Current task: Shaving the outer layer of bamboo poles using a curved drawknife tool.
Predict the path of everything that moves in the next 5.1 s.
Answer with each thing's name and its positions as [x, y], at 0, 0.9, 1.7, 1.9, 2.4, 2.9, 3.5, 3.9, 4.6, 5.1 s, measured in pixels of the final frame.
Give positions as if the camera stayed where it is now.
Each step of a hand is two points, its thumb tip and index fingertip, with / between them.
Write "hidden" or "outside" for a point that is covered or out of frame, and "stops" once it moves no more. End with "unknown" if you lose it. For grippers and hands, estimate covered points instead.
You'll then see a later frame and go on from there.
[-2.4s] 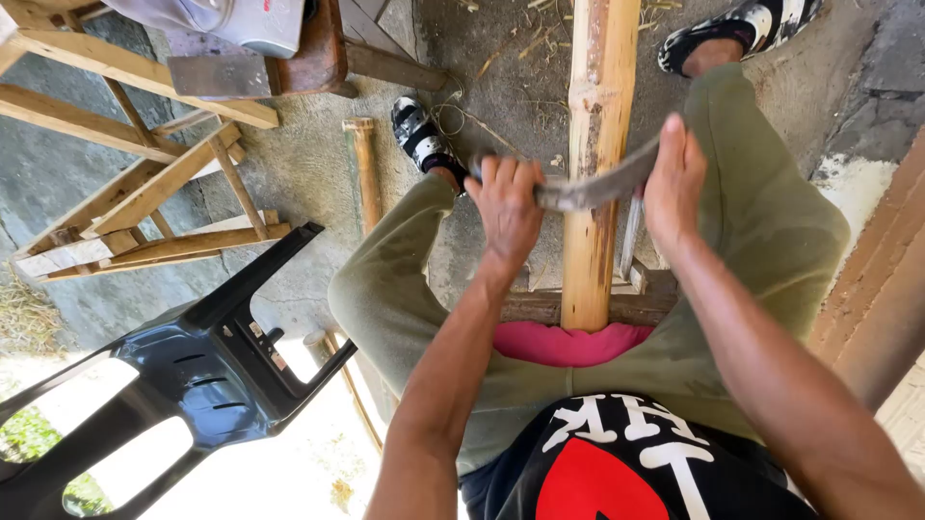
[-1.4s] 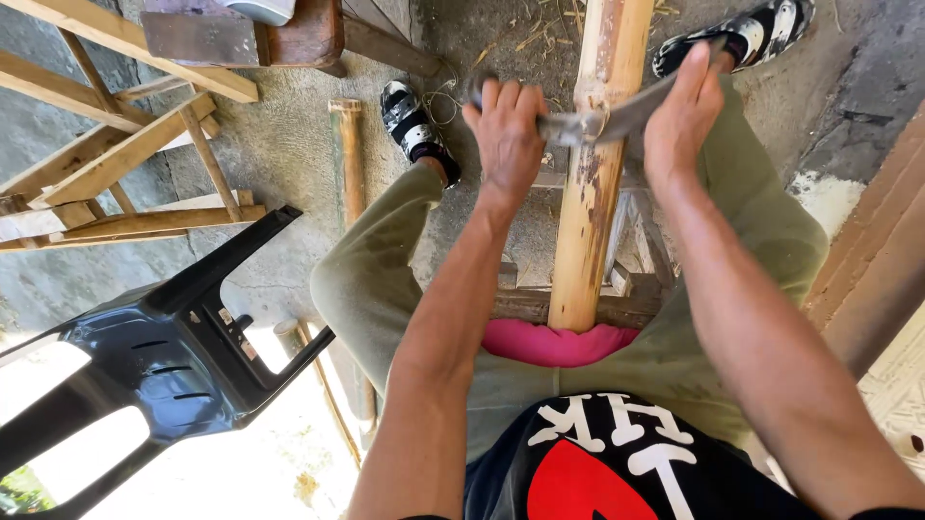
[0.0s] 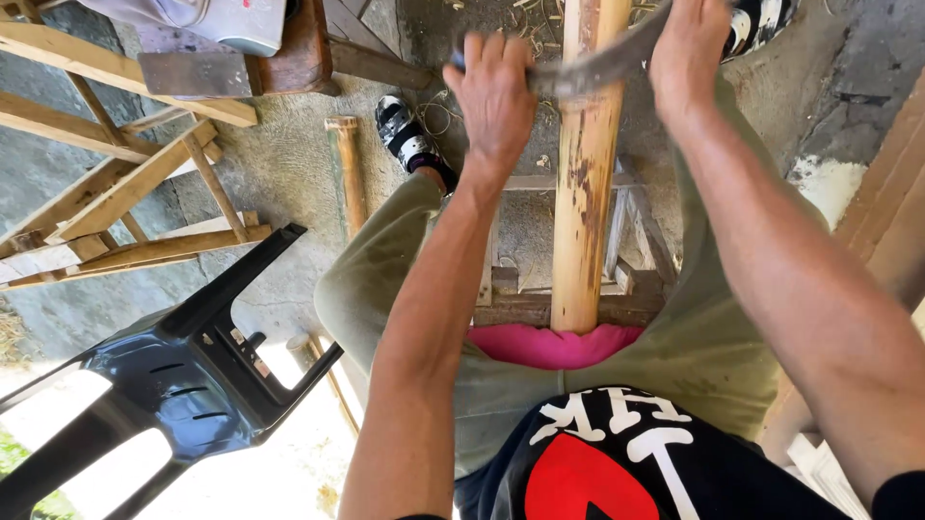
curved metal knife: [581, 77] [580, 203] [576, 227] [583, 174] [588, 167] [589, 132] [592, 97] [593, 89] [592, 102] [596, 98]
left hand: [525, 56]/[522, 64] [533, 160]/[533, 170] [530, 202]/[526, 213] [535, 140]/[527, 156] [531, 147]/[533, 156] [531, 120]/[532, 127] [529, 71]/[530, 77] [531, 70]/[530, 78] [533, 68]/[530, 85] [538, 50]/[532, 62]
right hand: outside/[674, 7] [672, 152]/[649, 180] [671, 176]/[648, 205] [677, 114]/[653, 147] [690, 82]/[671, 115] [695, 52]/[676, 95] outside/[678, 29] outside/[679, 22] [700, 22]/[673, 54] [707, 24]/[678, 55]

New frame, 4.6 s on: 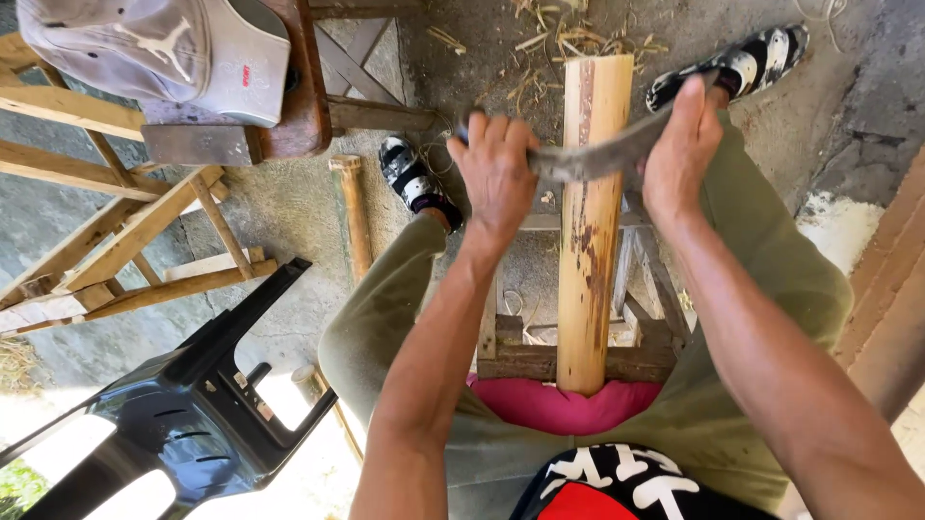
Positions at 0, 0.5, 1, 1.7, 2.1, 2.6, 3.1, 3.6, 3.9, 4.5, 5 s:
curved metal knife: [588, 162] [592, 158] [591, 81] [594, 68] [456, 138] [555, 391] outside [344, 506] [302, 439] [304, 419] [393, 381]
thick shaved bamboo pole: [590, 224] [590, 224] [590, 224] [590, 224] [579, 236] [579, 266] [574, 275] [585, 257] [577, 239] [567, 243] [566, 233]
left hand: [528, 129]/[525, 145] [532, 113]/[527, 125] [529, 50]/[525, 59] [523, 25]/[535, 18] [487, 190]/[477, 192] [535, 443]/[521, 439] outside/[318, 517] outside [361, 467]/[362, 483] [374, 456]/[368, 455] [385, 450]/[368, 449]
right hand: [695, 88]/[669, 116] [702, 88]/[674, 115] [702, 8]/[669, 44] [696, 7]/[671, 37] [577, 186]/[610, 158] [548, 297]/[603, 277] [549, 293]/[599, 272] [554, 291]/[608, 268] [551, 283]/[604, 262] [546, 309]/[561, 270] [540, 305]/[580, 271]

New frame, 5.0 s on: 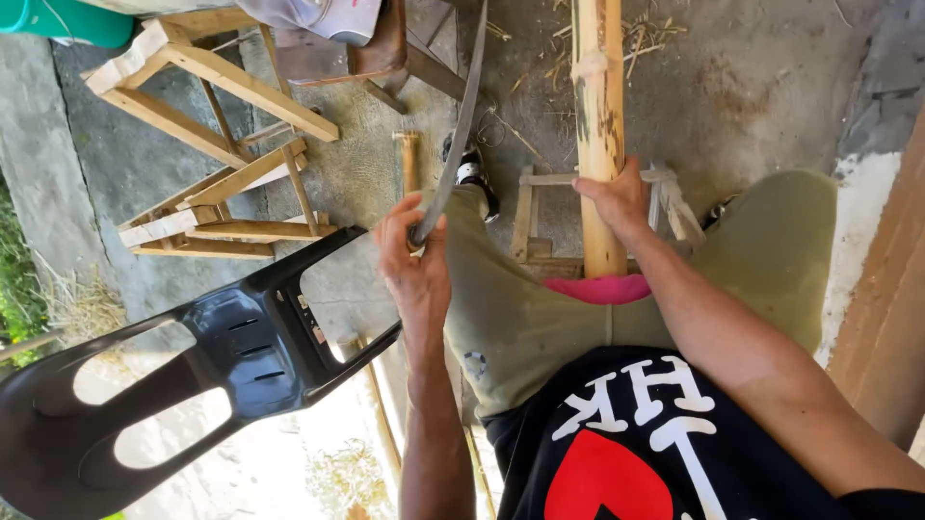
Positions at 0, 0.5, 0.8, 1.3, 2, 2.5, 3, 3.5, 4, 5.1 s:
curved metal knife: [457, 144] [566, 126] [586, 152] [600, 184] [597, 183] [604, 119] [607, 41] [609, 123] [604, 61] [611, 103]
left hand: [441, 219]/[426, 221] [517, 164]/[505, 157] [541, 178]/[542, 164] [570, 138]/[557, 151] [570, 137]/[562, 151] [580, 74]/[569, 90] [565, 13]/[568, 25] [572, 83]/[571, 94] [563, 33]/[567, 44] [561, 77]/[567, 77]
right hand: [575, 186]/[613, 162] [579, 177]/[619, 160] [688, 145]/[653, 167] [682, 138]/[665, 176] [676, 143]/[654, 168] [691, 64]/[668, 99] [693, 35]/[668, 70] [697, 74]/[674, 110] [689, 51]/[673, 90] [698, 36]/[694, 57]

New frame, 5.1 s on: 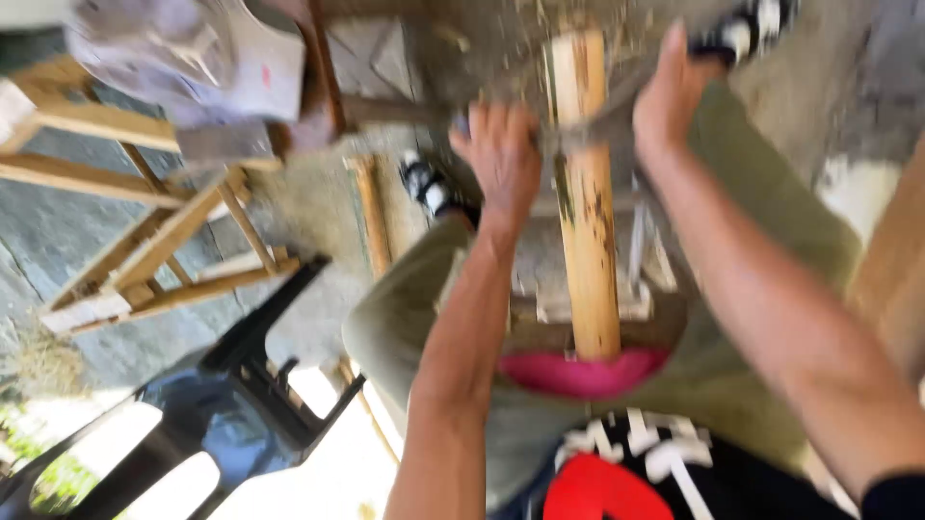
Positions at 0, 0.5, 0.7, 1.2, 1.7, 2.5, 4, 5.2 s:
curved metal knife: [581, 134] [578, 148] [571, 132] [573, 111] [576, 113] [579, 174] [581, 127] [574, 85]
left hand: [517, 119]/[524, 121] [511, 123]/[525, 119] [515, 139]/[520, 137] [512, 134]/[523, 133] [512, 128]/[520, 126] [524, 164]/[524, 171] [518, 120]/[520, 123] [510, 58]/[515, 70]
right hand: [682, 38]/[679, 56] [668, 32]/[646, 70] [676, 12]/[657, 56] [678, 10]/[665, 62] [678, 31]/[668, 82] [668, 87]/[659, 131] [681, 11]/[664, 60] [682, 1]/[659, 44]

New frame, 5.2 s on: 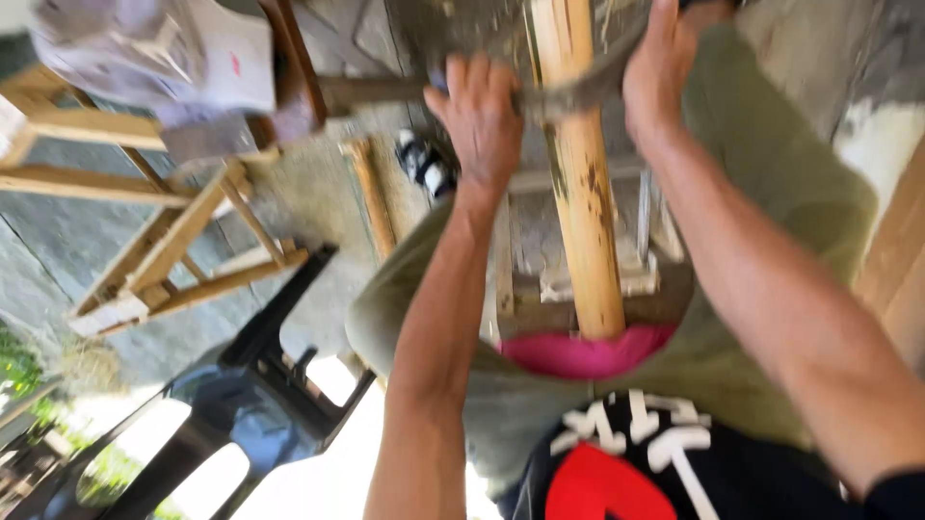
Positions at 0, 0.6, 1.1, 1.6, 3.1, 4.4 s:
curved metal knife: [567, 98] [571, 126] [573, 89] [575, 115] [564, 46] [575, 96]
left hand: [501, 74]/[506, 87] [515, 102]/[512, 115] [512, 63]/[505, 75] [512, 91]/[509, 98] [504, 46]/[506, 47] [519, 87]/[518, 110]
right hand: [674, 10]/[652, 53] [675, 25]/[650, 66] outside/[652, 31] [665, 42]/[646, 77] outside outside

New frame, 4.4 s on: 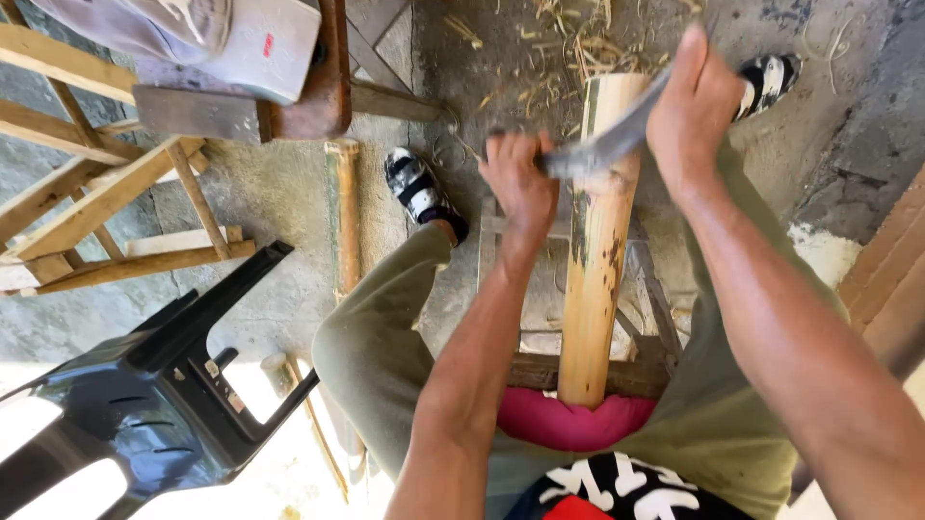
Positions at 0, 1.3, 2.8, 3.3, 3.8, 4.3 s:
curved metal knife: [600, 150] [478, 358] [455, 349] [423, 360] [430, 353] [408, 318]
thick shaved bamboo pole: [598, 240] [579, 292] [588, 291] [594, 332] [623, 331] [614, 319]
left hand: [546, 128]/[540, 149] [441, 395]/[433, 407] [431, 396]/[422, 405] [430, 398]/[421, 402] [432, 389]/[422, 390] [416, 364]/[404, 367]
right hand: [693, 28]/[679, 72] [551, 159]/[571, 126] [581, 177]/[611, 133] [567, 232]/[595, 197] [591, 269]/[610, 240] [587, 220]/[601, 193]

